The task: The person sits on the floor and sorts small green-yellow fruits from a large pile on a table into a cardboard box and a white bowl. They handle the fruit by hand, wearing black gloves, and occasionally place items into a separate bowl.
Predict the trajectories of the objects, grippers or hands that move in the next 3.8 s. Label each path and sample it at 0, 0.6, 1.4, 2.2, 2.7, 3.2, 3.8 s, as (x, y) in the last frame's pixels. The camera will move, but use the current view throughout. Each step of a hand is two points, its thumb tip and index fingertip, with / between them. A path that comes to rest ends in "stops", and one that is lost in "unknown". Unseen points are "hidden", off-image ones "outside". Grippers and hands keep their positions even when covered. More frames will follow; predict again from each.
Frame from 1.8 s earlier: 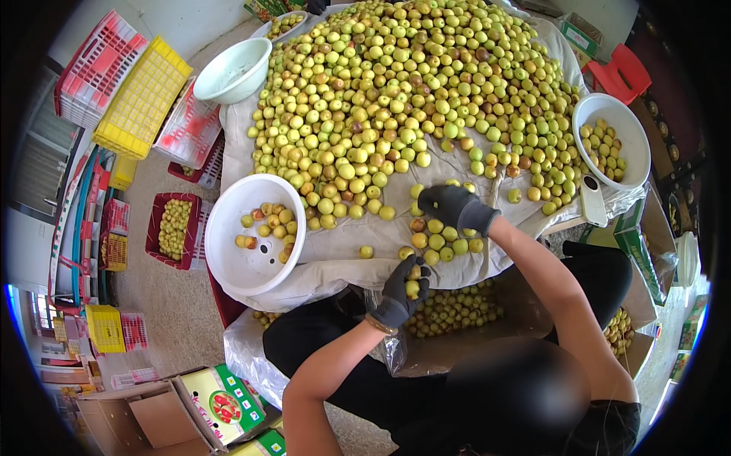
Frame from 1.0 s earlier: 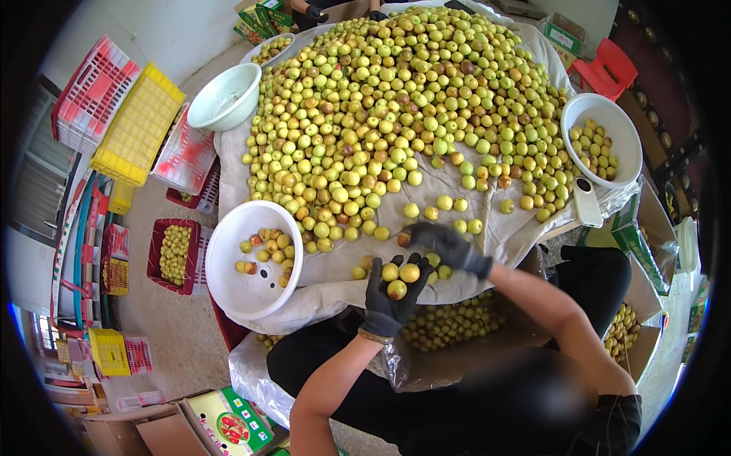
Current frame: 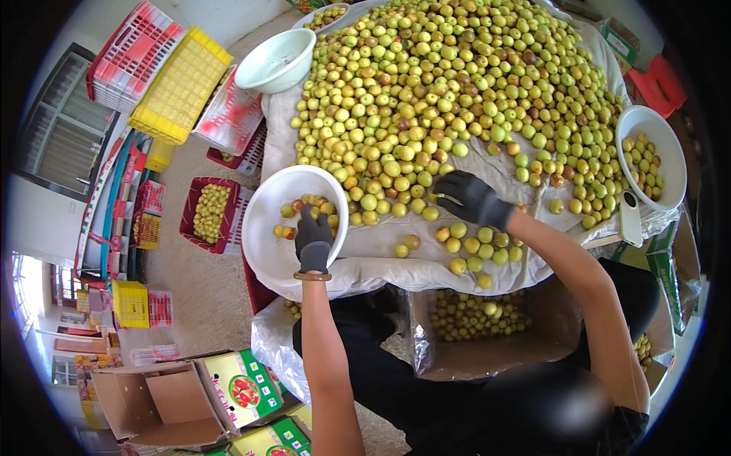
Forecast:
left hand: (325, 212)/(311, 205) (397, 213)/(374, 193) (432, 224)/(459, 232) (398, 227)/(401, 220) (407, 227)/(390, 218) (478, 264)/(465, 233) (430, 193)/(414, 178)
right hand: (443, 202)/(439, 192) (390, 201)/(399, 182) (464, 212)/(460, 207) (523, 197)/(521, 192) (476, 237)/(474, 208) (513, 240)/(517, 219) (470, 180)/(469, 165)

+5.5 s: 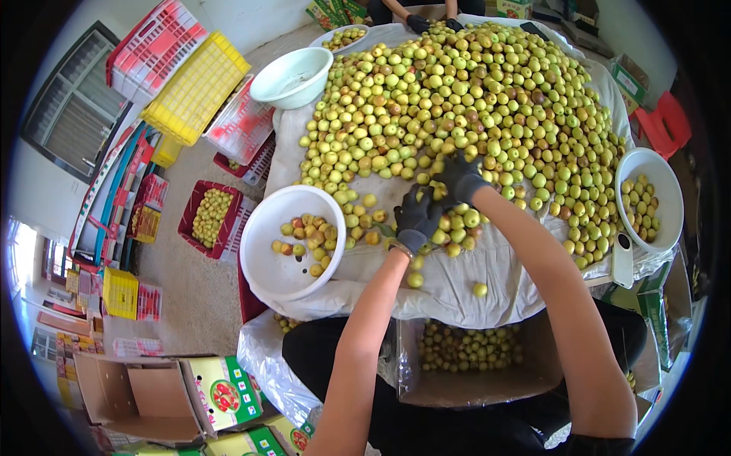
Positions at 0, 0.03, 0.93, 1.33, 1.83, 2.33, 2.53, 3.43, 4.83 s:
left hand: (442, 207)/(431, 189) (441, 212)/(431, 192) (390, 190)/(381, 201) (402, 206)/(406, 193) (353, 211)/(346, 199) (391, 206)/(382, 204) (383, 205)/(384, 187) (400, 199)/(401, 196) (450, 218)/(452, 212)
right hand: (443, 206)/(441, 175) (443, 211)/(440, 178) (543, 300)/(546, 274) (541, 299)/(542, 275) (546, 307)/(549, 288) (543, 315)/(543, 298) (538, 309)/(539, 290) (542, 311)/(543, 295) (536, 307)/(538, 297)

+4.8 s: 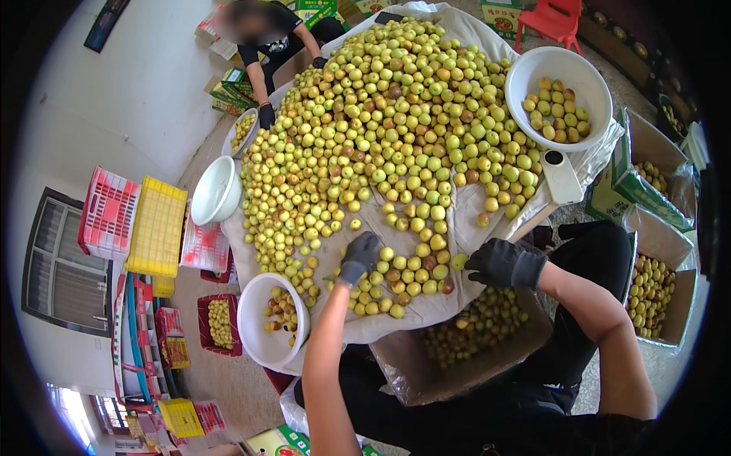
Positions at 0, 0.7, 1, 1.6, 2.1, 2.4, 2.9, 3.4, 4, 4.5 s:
left hand: (372, 243)/(373, 237) (354, 305)/(336, 295) (361, 300)/(356, 297) (333, 295)/(340, 295) (348, 303)/(344, 300) (379, 293)/(372, 285) (384, 280)/(374, 275) (406, 282)/(394, 271) (392, 283)/(369, 270) (404, 285)/(387, 270)
right hand: (474, 279)/(473, 269) (462, 270)/(451, 247) (405, 288)/(402, 283) (377, 262)/(377, 249) (363, 262)/(363, 257) (302, 317)/(290, 302) (395, 267)/(385, 255) (438, 256)/(447, 230) (389, 188)/(402, 175) (417, 212)/(412, 201)

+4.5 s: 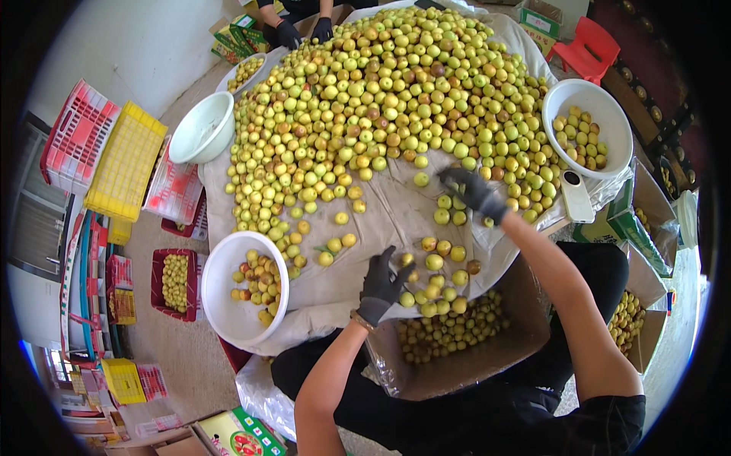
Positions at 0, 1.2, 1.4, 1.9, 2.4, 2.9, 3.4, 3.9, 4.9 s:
left hand: (410, 269)/(392, 250) (231, 195)/(225, 208) (243, 190)/(242, 206) (338, 163)/(326, 169) (244, 220)/(237, 219) (271, 234)/(272, 213) (314, 227)/(311, 224) (321, 240)/(310, 239) (381, 276)/(377, 261)
right hand: (442, 194)/(438, 181) (374, 217)/(377, 211) (378, 217)/(385, 213) (415, 234)/(421, 232) (426, 241)/(425, 230) (424, 237)/(424, 227) (422, 236)/(427, 226) (432, 234)/(433, 228) (404, 282)/(393, 269)

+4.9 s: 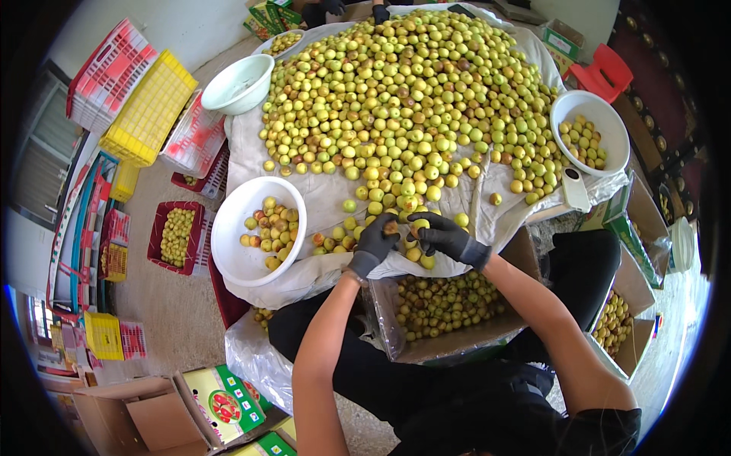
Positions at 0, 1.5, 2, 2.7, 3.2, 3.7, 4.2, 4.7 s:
small yellow-red fruit: hidden (422, 200) (443, 214) hidden hidden hidden hidden hidden
left hand: (396, 233)/(395, 218) (336, 239)/(327, 228) (394, 224)/(374, 209) (293, 207)/(293, 210) (411, 221)/(398, 210) (401, 215)/(384, 198) (387, 198)/(363, 182) (398, 243)/(383, 229)
right hand: (422, 231)/(411, 222) (419, 212)/(416, 193) (441, 221)/(439, 207) (430, 187)/(432, 176) (433, 223)/(429, 211) (400, 174)/(398, 173) (370, 182)/(369, 174) (469, 177)/(470, 158)

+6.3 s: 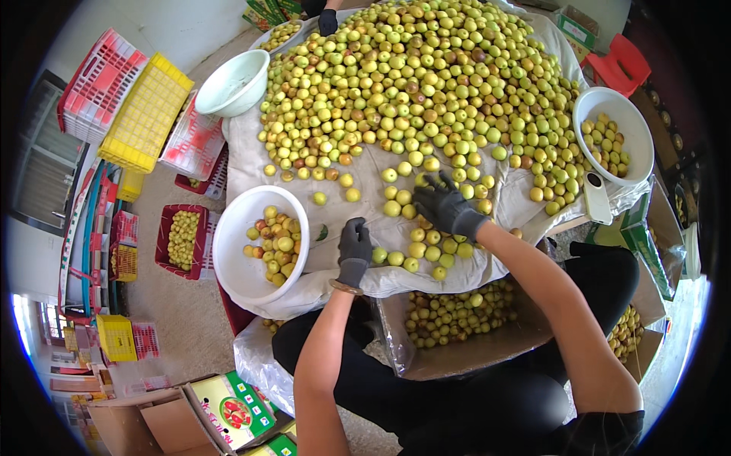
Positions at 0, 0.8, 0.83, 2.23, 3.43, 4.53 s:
small yellow fruit: hidden hidden hidden hidden (381, 229) (415, 245)
left hand: (370, 225)/(368, 222) (423, 231)/(423, 227) (425, 231)/(426, 228) (433, 236)/(407, 206) (366, 209)/(380, 211) (423, 237)/(422, 231)
right hand: (427, 207)/(423, 196) (485, 221)/(481, 210) (485, 222)/(481, 212) (447, 159)/(456, 149) (357, 171)/(360, 167) (421, 144)/(423, 139)

